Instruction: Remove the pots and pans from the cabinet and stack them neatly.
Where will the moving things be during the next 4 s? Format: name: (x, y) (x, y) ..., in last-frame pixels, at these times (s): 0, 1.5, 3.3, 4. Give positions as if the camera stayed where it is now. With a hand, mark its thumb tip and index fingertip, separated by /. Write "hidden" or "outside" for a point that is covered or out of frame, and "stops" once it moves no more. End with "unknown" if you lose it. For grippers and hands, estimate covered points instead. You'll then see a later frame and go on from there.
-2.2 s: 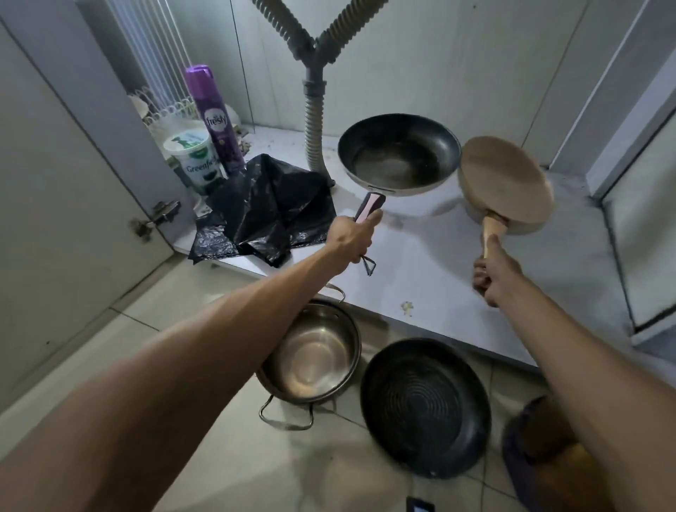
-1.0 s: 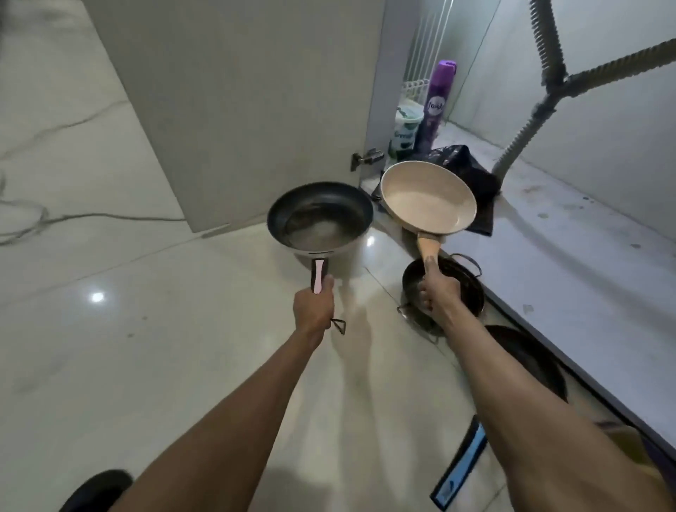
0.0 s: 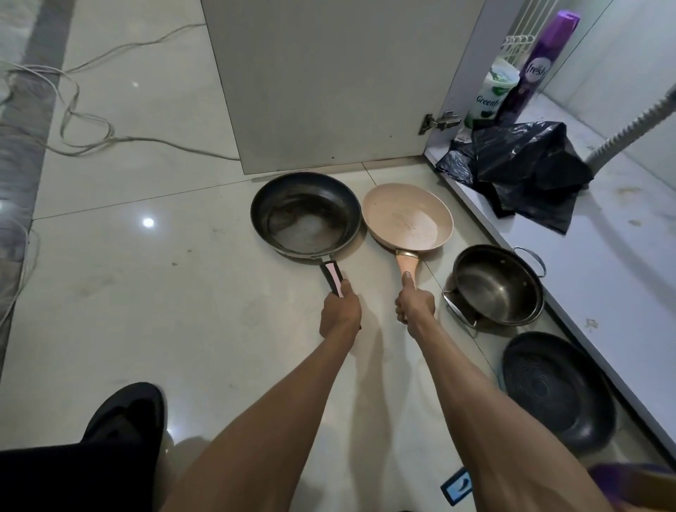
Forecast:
black frying pan with pink handle: (306, 215) (323, 272) stops
black plastic bag: (520, 169) (518, 152) outside outside
left hand: (342, 280)/(347, 300) (483, 184)/(503, 134) outside outside
right hand: (407, 274)/(398, 296) (495, 187)/(560, 148) outside outside

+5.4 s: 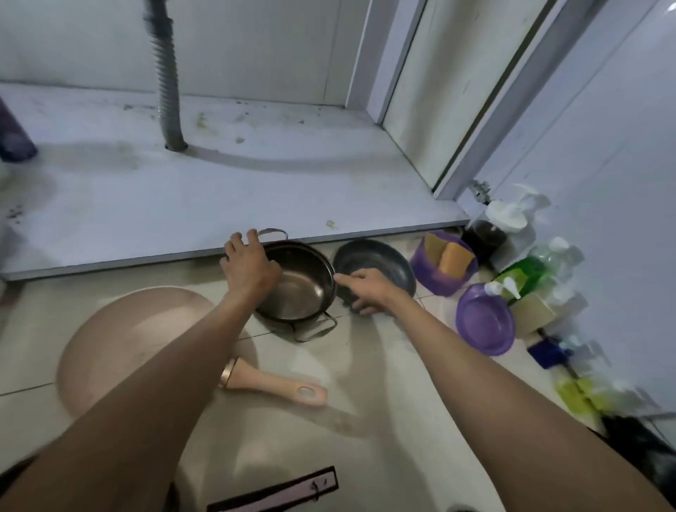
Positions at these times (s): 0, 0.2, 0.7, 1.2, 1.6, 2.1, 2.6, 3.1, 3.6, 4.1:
two-handled steel pot: (296, 282) (291, 283) (363, 262) (385, 261) (379, 269) (377, 271) (285, 258) (151, 325) (151, 343) (149, 345)
black frying pan with blue handle: (375, 267) (375, 267) (375, 267) (375, 267) (375, 267) (383, 295) (299, 297) (175, 370) (169, 386) (170, 388)
left hand: (270, 265)/(253, 238) (250, 275)/(248, 271) (325, 248)/(329, 255) (351, 249)/(358, 252) (351, 256)/(345, 261) (344, 270)/(340, 277) (240, 271)/(240, 281) (98, 365)/(89, 384) (99, 382)/(81, 400) (96, 378)/(31, 380)
right hand: (335, 274)/(346, 277) (321, 302)/(328, 295) (400, 272)/(396, 270) (416, 266)/(416, 265) (408, 262)/(416, 272) (406, 286)/(407, 291) (325, 267)/(324, 275) (200, 306)/(210, 311) (197, 316)/(203, 313) (184, 317)/(200, 263)

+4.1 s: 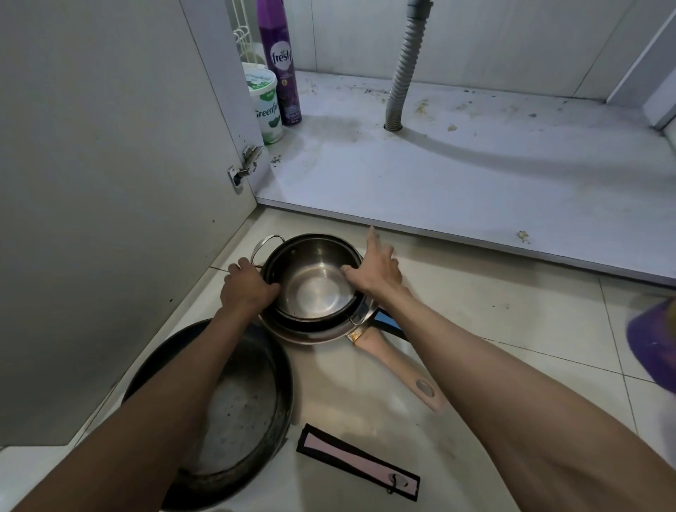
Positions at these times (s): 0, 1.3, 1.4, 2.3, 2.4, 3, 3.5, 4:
black frying pan with pink handle: (230, 412) (230, 412) (230, 412) (190, 441) (189, 441) (302, 333) (360, 332) (439, 404)
beige frying pan: (315, 331) (534, 387) (535, 390) (528, 387) stops
two-handled steel pot: (314, 280) (534, 329) (532, 330) (518, 331) stops
black frying pan with blue handle: (315, 317) (538, 372) (536, 374) (510, 364) stops
left hand: (276, 286)/(246, 269) (470, 314)/(462, 320) (472, 315)/(460, 319) (159, 419)/(101, 414) (154, 444)/(106, 439) (266, 325)/(250, 319) (309, 316)/(292, 307) (458, 284)/(416, 248)
right hand: (344, 270)/(372, 230) (568, 338)/(573, 339) (568, 338)/(573, 339) (251, 364)/(257, 332) (263, 356)/(265, 332) (369, 311)/(381, 298) (407, 327)/(414, 321) (468, 286)/(498, 243)

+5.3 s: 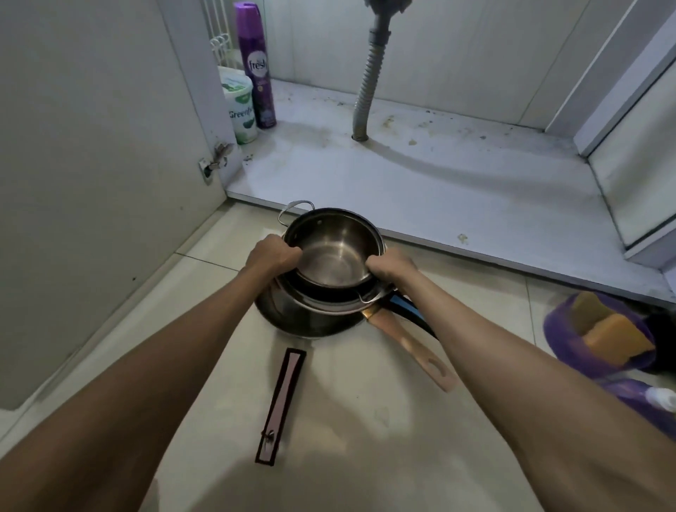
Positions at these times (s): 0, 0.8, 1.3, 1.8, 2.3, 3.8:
black frying pan with pink handle: (304, 315) (281, 321) (295, 304) (295, 304) (317, 303) (330, 324)
beige frying pan: (334, 303) (290, 308) (275, 301) (262, 302) (292, 300) (314, 337)
two-handled steel pot: (334, 250) (306, 260) (286, 263) (283, 262) (312, 265) (326, 290)
black frying pan with blue handle: (334, 289) (299, 296) (278, 293) (268, 294) (297, 294) (318, 325)
left hand: (291, 254)/(286, 257) (286, 270)/(245, 278) (306, 278)/(288, 300) (298, 273)/(293, 295) (288, 264)/(282, 266) (297, 287)/(289, 287)
right hand: (368, 265)/(372, 270) (351, 245)/(360, 285) (317, 287)/(292, 336) (298, 308)/(283, 332) (325, 311)/(331, 323) (356, 340)/(364, 355)

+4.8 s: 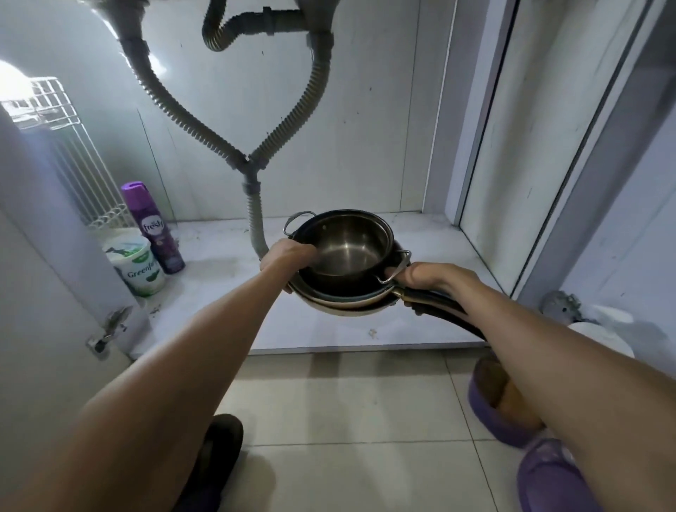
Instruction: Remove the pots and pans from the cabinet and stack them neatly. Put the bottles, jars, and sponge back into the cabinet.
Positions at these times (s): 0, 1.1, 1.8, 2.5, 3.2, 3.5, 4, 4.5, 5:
black frying pan with pink handle: (343, 296) (327, 270) (324, 262) (313, 232) (371, 246) stops
beige frying pan: (343, 298) (307, 240) (298, 238) (294, 208) (349, 220) stops
two-handled steel pot: (344, 247) (335, 254) (331, 244) (317, 218) (312, 212) stops
black frying pan with blue handle: (343, 284) (331, 275) (327, 261) (316, 232) (315, 225) stops
dark bottle with white pump: (602, 340) (602, 340) (602, 340) (602, 340) (602, 340) (602, 340) (602, 340) (583, 357) (573, 327)
left hand: (309, 259)/(305, 266) (308, 252)/(299, 257) (318, 289)/(341, 249) (311, 247)/(324, 212) (331, 241)/(334, 204) (390, 250)/(392, 214) (541, 322)/(536, 286) (595, 385)/(578, 357) (605, 334)/(572, 304)
right hand: (383, 269)/(399, 303) (358, 258)/(368, 266) (395, 286)/(397, 274) (365, 249)/(368, 237) (353, 243)/(366, 210) (404, 256)/(429, 225) (570, 331)/(625, 300) (586, 331)/(630, 307) (604, 266)/(599, 257)

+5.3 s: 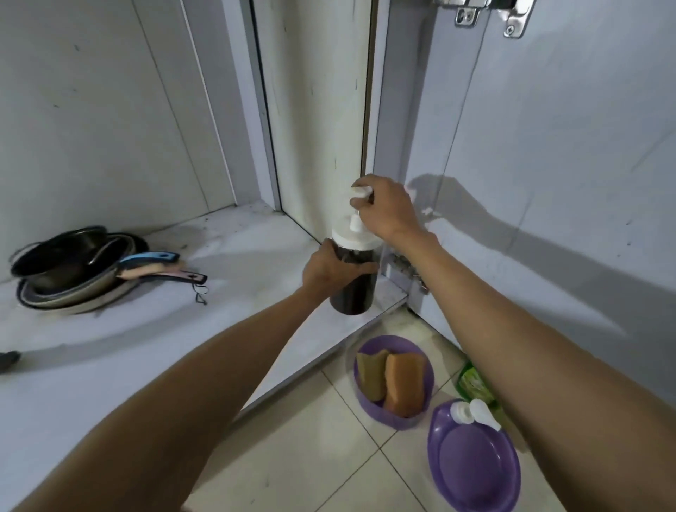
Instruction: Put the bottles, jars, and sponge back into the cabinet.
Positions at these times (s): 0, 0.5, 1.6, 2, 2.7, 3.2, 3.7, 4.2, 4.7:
dark bottle with white pump: (355, 269) (297, 249) (293, 217) stops
green dish soap bottle: (473, 384) (473, 384) (473, 384) (473, 384) (489, 368) (492, 367) (466, 326) (366, 260) (294, 246)
pale yellow pump bottle: (514, 431) (514, 431) (514, 431) (514, 431) (514, 431) (530, 411) (527, 409) (433, 311) (314, 272)
left hand: (381, 264)/(341, 246) (311, 246)/(285, 234) (304, 242)/(280, 231) (345, 282)/(332, 258) (489, 384)/(487, 349) (487, 384)/(488, 357) (470, 346)/(469, 320) (374, 274)/(370, 258) (301, 255)/(295, 245)
right hand: (359, 200)/(353, 188) (289, 197)/(291, 179) (283, 209)/(300, 177) (320, 240)/(344, 220) (549, 365)/(550, 335) (538, 395)/(543, 372) (536, 396)/(547, 368) (445, 293)/(456, 270) (324, 260)/(330, 240)

